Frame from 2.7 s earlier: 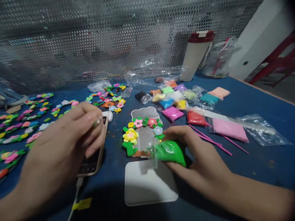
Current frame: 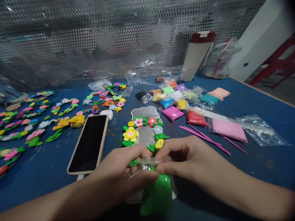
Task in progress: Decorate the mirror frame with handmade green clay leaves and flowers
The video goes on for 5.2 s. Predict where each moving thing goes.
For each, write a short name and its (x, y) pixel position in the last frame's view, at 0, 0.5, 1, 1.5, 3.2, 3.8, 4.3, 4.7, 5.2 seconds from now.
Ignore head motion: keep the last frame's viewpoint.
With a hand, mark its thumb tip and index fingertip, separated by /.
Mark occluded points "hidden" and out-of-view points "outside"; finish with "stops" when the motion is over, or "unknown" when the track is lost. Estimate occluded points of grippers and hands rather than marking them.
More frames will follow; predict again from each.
bag of green clay: (157, 192) (153, 177) (148, 200) (201, 135) (202, 130) stops
green clay leaf: hidden hidden hidden hidden (194, 164) (177, 134) (179, 133) (175, 136) (175, 140)
small lump of green clay: hidden hidden hidden (152, 194) hidden hidden (144, 174) (148, 174) hidden
left hand: (156, 166)/(147, 177) (151, 153)/(149, 167) (152, 166)/(139, 182) (150, 210)/(163, 210) unknown
right hand: (154, 170)/(158, 171) (157, 156)/(157, 161) (151, 170)/(159, 181) (203, 122)/(202, 123) (188, 167)/(168, 156) (179, 134)/(174, 133) (177, 132)/(173, 134) (173, 136)/(169, 140) (169, 142)/(170, 140)

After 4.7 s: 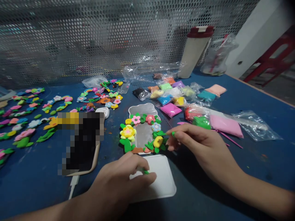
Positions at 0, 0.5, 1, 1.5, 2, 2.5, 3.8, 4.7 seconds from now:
green clay leaf: (173, 133) (173, 137) (171, 140) (167, 149) (163, 155) (158, 161) (155, 162) (173, 141)
left hand: (151, 177)/(148, 174) (146, 178)/(155, 179) (142, 179)/(158, 179) (150, 182)/(154, 177) (147, 188)/(148, 184) unknown
right hand: (172, 133)/(168, 138) (168, 139)/(168, 137) (166, 142)/(165, 143) (165, 153)/(162, 155) (158, 185)/(156, 193) (163, 155)/(165, 164) (155, 164)/(148, 159) (167, 143)/(160, 143)

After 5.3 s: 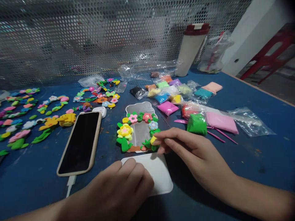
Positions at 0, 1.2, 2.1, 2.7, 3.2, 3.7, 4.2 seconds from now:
green clay leaf: hidden (161, 157) (167, 154) (164, 150) (162, 147) (164, 153) (163, 149)
left hand: (141, 182)/(146, 179) (155, 187)/(137, 177) (174, 153)/(152, 136) (159, 154)/(164, 144) (155, 144)/(164, 140) (158, 150)/(168, 147) (166, 160)/(166, 143)
right hand: (165, 141)/(155, 141) (159, 160)/(157, 161) (163, 157)/(163, 158) (162, 156)/(163, 158) (166, 141)/(173, 157) (163, 153)/(163, 158) (162, 156)/(163, 162)

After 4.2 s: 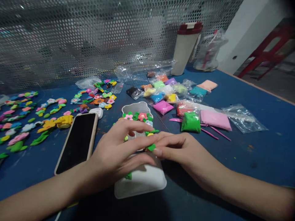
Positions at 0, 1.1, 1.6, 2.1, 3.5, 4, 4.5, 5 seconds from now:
bag of green clay: (191, 122) (191, 122) (191, 122) (191, 122) (196, 107) (193, 109) stops
green clay leaf: (152, 147) hidden (147, 168) (139, 165) stops
pink plastic sculpting knife: (179, 120) (179, 120) (179, 120) (179, 120) (173, 119) (147, 162) (147, 165) (147, 166)
left hand: (155, 158)/(156, 141) (152, 159)/(160, 159) (135, 172)/(138, 150) (128, 153)/(136, 146) (126, 162)/(139, 160) (127, 172)/(126, 178) (127, 170)/(122, 177) (127, 169)/(123, 176)
right hand: (152, 154)/(153, 159) (151, 172)/(141, 159) (147, 172)/(148, 175) (144, 164)/(143, 163) (186, 123)/(177, 124) (151, 163)/(147, 169) (153, 166)/(144, 171) (154, 166)/(145, 170)

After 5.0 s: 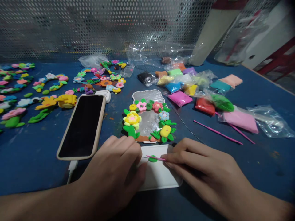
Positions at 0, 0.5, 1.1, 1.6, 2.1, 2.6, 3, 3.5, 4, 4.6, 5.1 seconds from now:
pink plastic sculpting knife: (165, 160) (164, 160) (173, 155) (182, 150) (198, 144) (204, 139) (208, 142) (194, 151) (187, 152) (190, 151) (184, 146)
left hand: (140, 161)/(136, 169) (147, 163)/(153, 155) (150, 157)/(152, 162) (150, 163)/(155, 156) (159, 154)/(157, 166) (150, 160)/(156, 163) (157, 164)/(153, 161) (145, 165)/(155, 156) (143, 158)/(159, 152) (146, 154)/(151, 152) (148, 158)/(152, 153)
right hand: (175, 162)/(164, 165) (175, 161)/(162, 164) (173, 159)/(167, 172) (182, 151)/(173, 153) (190, 165)/(179, 158) (187, 142)/(197, 161) (187, 146)/(190, 160) (179, 151)/(175, 167) (173, 155)/(171, 169) (176, 151)/(166, 158) (171, 149)/(164, 161)

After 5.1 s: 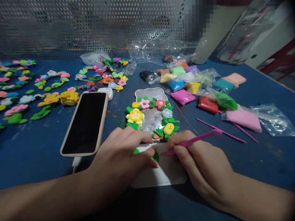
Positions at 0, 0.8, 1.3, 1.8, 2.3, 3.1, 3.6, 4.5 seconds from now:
pink plastic sculpting knife: (191, 142) (188, 157) (186, 159) (188, 153) (186, 153) (184, 143) (189, 142) (219, 140)
right hand: (176, 145)/(170, 157) (166, 162)/(160, 165) (169, 164)/(161, 168) (171, 156)/(162, 163) (168, 157)/(162, 164) (171, 147)/(168, 160) (177, 147)/(170, 159) (189, 143)/(178, 151)

